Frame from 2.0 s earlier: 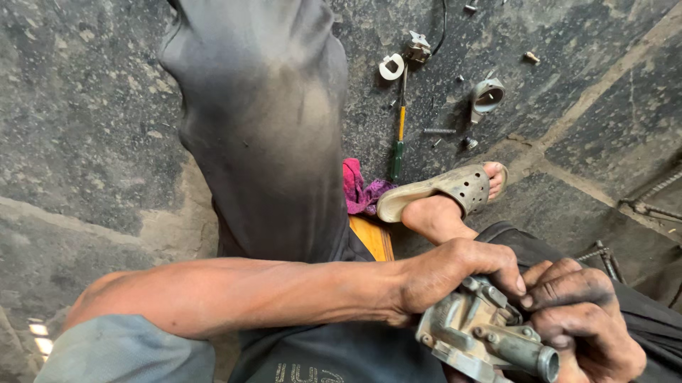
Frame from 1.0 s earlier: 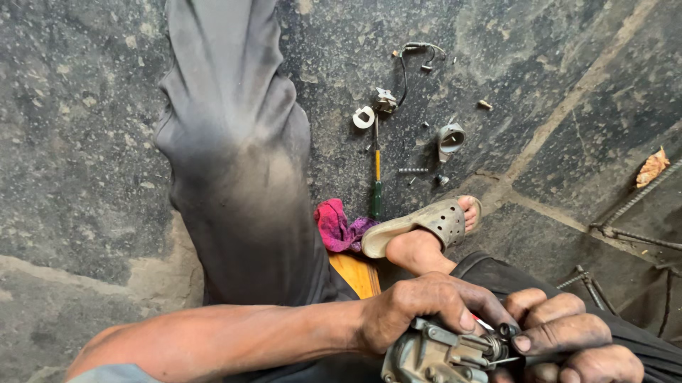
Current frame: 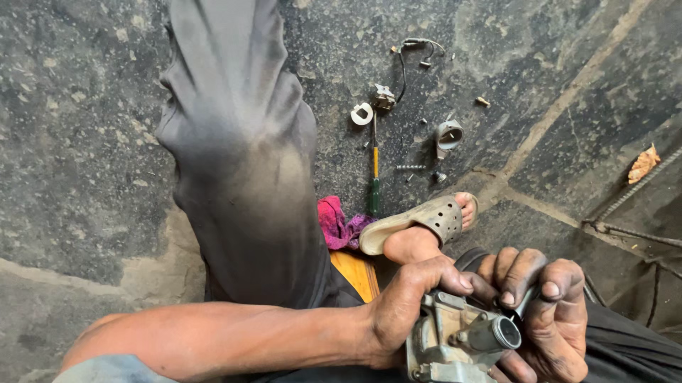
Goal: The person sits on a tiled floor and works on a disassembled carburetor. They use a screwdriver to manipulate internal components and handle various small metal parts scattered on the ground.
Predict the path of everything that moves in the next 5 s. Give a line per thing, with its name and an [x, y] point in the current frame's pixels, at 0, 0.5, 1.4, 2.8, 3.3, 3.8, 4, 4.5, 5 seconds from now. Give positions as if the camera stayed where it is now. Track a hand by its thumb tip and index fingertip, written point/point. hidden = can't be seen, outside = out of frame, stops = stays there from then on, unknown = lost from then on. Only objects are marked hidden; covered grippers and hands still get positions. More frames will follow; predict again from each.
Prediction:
metal carburetor body: [456, 338] [456, 344] [460, 340] [468, 306] [458, 231] [446, 138] [477, 259] outside outside
throttle slide with needle: [526, 302] [528, 313] [554, 361] [483, 296] [520, 339] outside outside outside hidden
left hand: [458, 280]/[483, 304] [466, 291]/[490, 313] [458, 297]/[495, 298] [464, 333]/[485, 274] [508, 69]/[521, 49] [524, 113]/[541, 93] [541, 251]/[609, 208] outside outside
right hand: [548, 305]/[543, 306] [550, 310]/[548, 312] [617, 351]/[602, 335] [483, 289]/[481, 273] unknown

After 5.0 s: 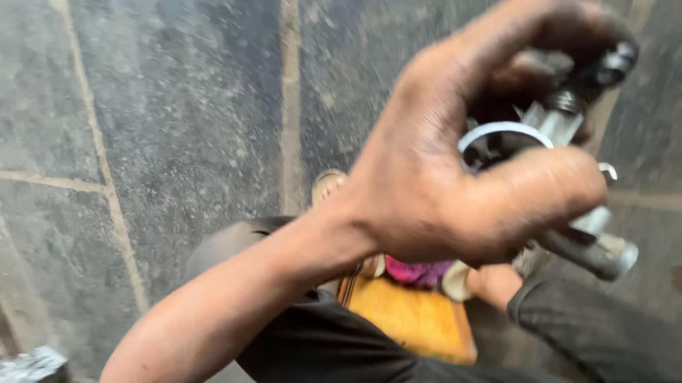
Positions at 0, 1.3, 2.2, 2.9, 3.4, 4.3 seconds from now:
metal carburetor body: [549, 160] outside outside outside outside outside
left hand: [531, 164]/[587, 94] [387, 371]/[426, 348] outside/[429, 368] outside/[434, 378] outside outside
right hand: [614, 269]/[621, 256] outside outside outside outside outside

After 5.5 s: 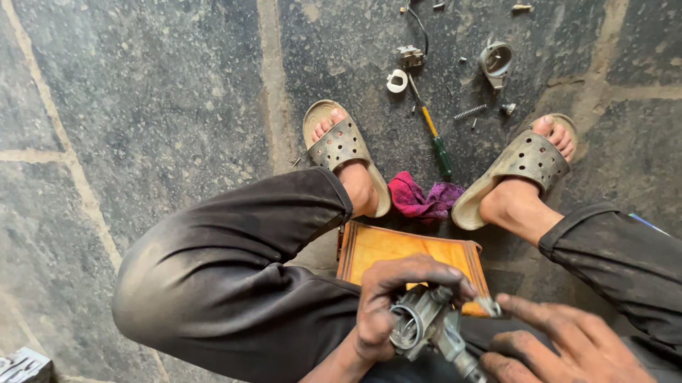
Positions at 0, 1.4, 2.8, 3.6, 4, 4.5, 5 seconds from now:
metal carburetor body: [428, 324] [448, 254] [421, 234] [428, 239] [444, 242] [456, 244] [439, 281]
left hand: [383, 318]/[456, 277] [476, 232]/[465, 209] [411, 202]/[412, 183] [427, 206]/[425, 187] [455, 221]/[446, 198] [477, 220]/[466, 199] [449, 293]/[443, 267]
right hand: [515, 371]/[490, 348] [521, 269]/[514, 244] [505, 252]/[509, 224] [503, 261]/[506, 244] [504, 249]/[502, 229] [536, 224]/[529, 248] [520, 300]/[522, 284]

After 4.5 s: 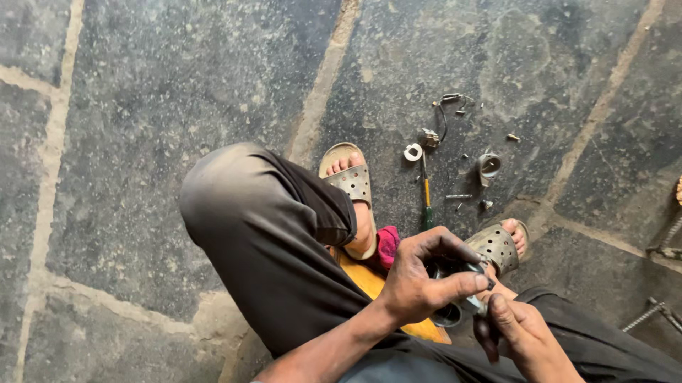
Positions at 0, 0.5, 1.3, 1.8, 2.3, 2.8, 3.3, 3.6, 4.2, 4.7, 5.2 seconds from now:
metal carburetor body: [456, 298] [452, 321] [435, 294] [433, 287] [404, 258] [406, 255] [399, 272] [373, 265] [373, 245] [375, 230] [362, 223]
small black cap with metal tip: [486, 204] [486, 204] [486, 204] [486, 204] [486, 204] [486, 203] [522, 201] [618, 223] [579, 169] hidden hidden
left hand: [479, 282]/[471, 264] [458, 332]/[458, 310] [429, 268]/[436, 254] [415, 265]/[425, 249] [374, 204]/[396, 199] [384, 205]/[403, 198] [387, 217]/[408, 214] [354, 214]/[377, 202] [329, 186]/[367, 153] [343, 194]/[376, 166] [337, 190]/[370, 160]
right hand: [496, 304]/[483, 323] [476, 364]/[480, 350] [484, 340]/[488, 320] [462, 363]/[461, 325] [491, 290]/[492, 265] [483, 209]/[490, 196] [522, 207]/[528, 194] [626, 243]/[624, 235] [563, 186]/[565, 161] [443, 207]/[446, 192] [452, 203]/[459, 194]

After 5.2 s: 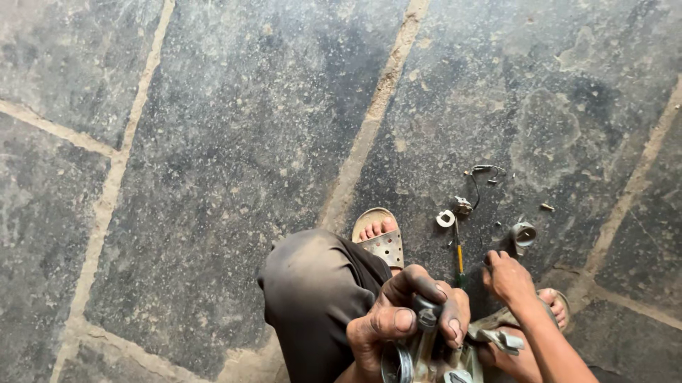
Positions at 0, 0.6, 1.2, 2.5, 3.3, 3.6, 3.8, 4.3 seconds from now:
metal carburetor body: [428, 356] [463, 365] [472, 375] [492, 364] [500, 370] [500, 370] [499, 371] [499, 377]
left hand: [401, 315]/[433, 288] [433, 313]/[461, 290] [455, 325]/[483, 305] [487, 319]/[498, 300] [497, 330]/[506, 304] [499, 333]/[506, 306] [498, 334]/[505, 307] [502, 340]/[506, 315]
right hand: [485, 270]/[493, 260] outside outside/[560, 371] outside/[576, 373] outside/[582, 369] outside/[574, 371] outside/[564, 370] outside/[549, 367]

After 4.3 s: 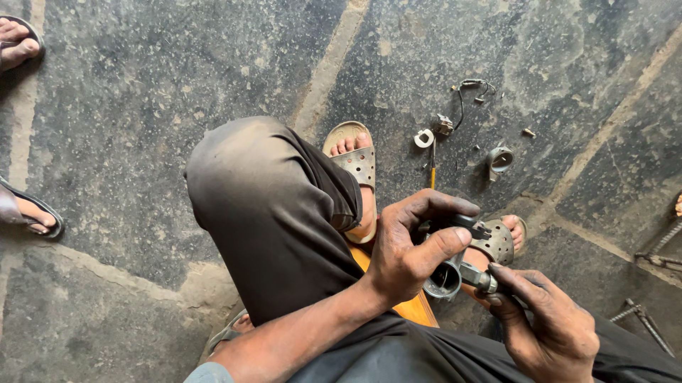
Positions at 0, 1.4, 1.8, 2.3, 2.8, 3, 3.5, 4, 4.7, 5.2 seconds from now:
metal carburetor body: [452, 271] [461, 276] [459, 276] [466, 281] [467, 292] [468, 292] [468, 295] [469, 300] [467, 298] [460, 295]
small black cap with metal tip: [489, 283] hidden [489, 287] [494, 292] [494, 298] [491, 297] [496, 305] [497, 311] [491, 309] [492, 349]
left hand: [461, 236]/[469, 213] [484, 259]/[491, 239] [476, 255]/[484, 232] [489, 266]/[496, 243] [494, 275]/[502, 256] [493, 276]/[501, 260] [496, 278]/[505, 261] [498, 281]/[505, 263] [492, 280]/[502, 258] [472, 252]/[497, 249]
right hand: [488, 292]/[501, 266] [506, 272]/[487, 287] [483, 297]/[485, 277] [492, 301]/[494, 280] [497, 306]/[488, 278] [500, 292]/[474, 272] [476, 308]/[494, 280] [476, 310]/[493, 283] [470, 312]/[479, 289] [476, 351]/[509, 332]

